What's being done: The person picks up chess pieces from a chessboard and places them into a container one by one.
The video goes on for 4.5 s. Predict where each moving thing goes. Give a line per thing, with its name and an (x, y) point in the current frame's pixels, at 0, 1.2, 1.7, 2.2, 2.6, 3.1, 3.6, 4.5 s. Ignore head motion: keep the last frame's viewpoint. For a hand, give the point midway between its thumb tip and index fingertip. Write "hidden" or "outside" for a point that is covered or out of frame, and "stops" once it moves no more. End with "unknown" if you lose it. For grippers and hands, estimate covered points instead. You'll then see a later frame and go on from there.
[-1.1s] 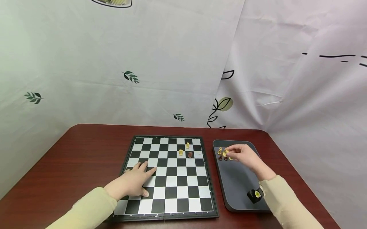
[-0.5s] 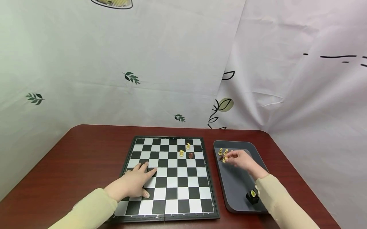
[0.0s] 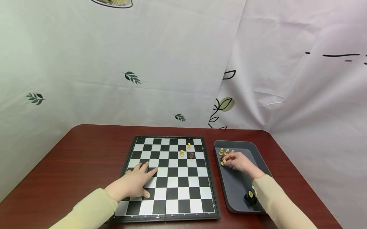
right hand: (222, 165) (223, 165) (225, 162) (223, 160) (218, 156) (209, 152) (197, 148) (190, 156)

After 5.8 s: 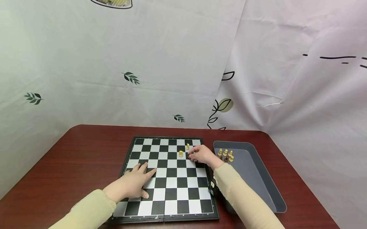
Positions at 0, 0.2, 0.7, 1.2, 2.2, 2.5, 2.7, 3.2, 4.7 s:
dark brown chess piece: (190, 156) (190, 156) (190, 156) (189, 155) (194, 159) (202, 157) (208, 154) (218, 155) (229, 161)
right hand: (186, 157) (186, 157) (186, 157) (185, 156) (192, 159) (200, 156) (207, 154) (216, 154) (228, 163)

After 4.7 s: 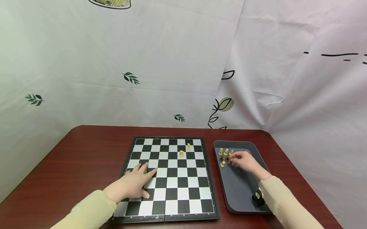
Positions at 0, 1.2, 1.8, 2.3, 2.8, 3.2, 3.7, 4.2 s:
right hand: (229, 162) (227, 166) (228, 167) (231, 164) (230, 162) (225, 160) (214, 158) (203, 156)

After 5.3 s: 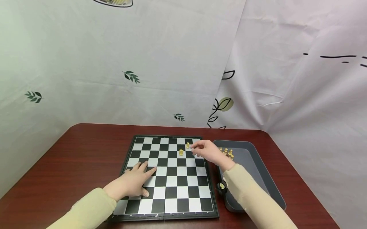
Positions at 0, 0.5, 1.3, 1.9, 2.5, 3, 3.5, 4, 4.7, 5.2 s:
right hand: (189, 151) (185, 151) (179, 154) (177, 153) (176, 154) (176, 155) (177, 154) (175, 153) (172, 156) (174, 158)

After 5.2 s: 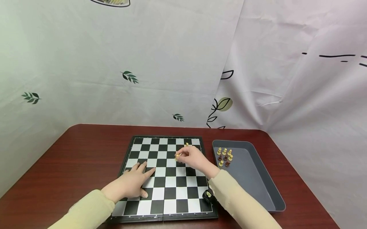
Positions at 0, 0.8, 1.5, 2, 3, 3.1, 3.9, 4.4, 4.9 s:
stout cream chess piece: (177, 157) (184, 159) (196, 159) (206, 156) (228, 153) (230, 154) (235, 157) (235, 160) (234, 163)
right hand: (173, 159) (180, 161) (192, 161) (203, 157) (225, 154) (226, 155) (233, 158) (233, 162) (233, 164)

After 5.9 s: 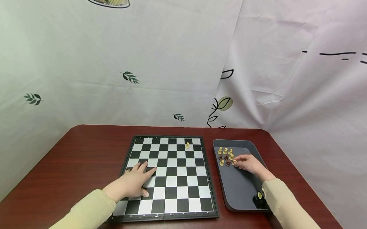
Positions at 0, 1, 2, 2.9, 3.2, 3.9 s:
right hand: (233, 164) (236, 160) (226, 154) (204, 144) (197, 142) (185, 144)

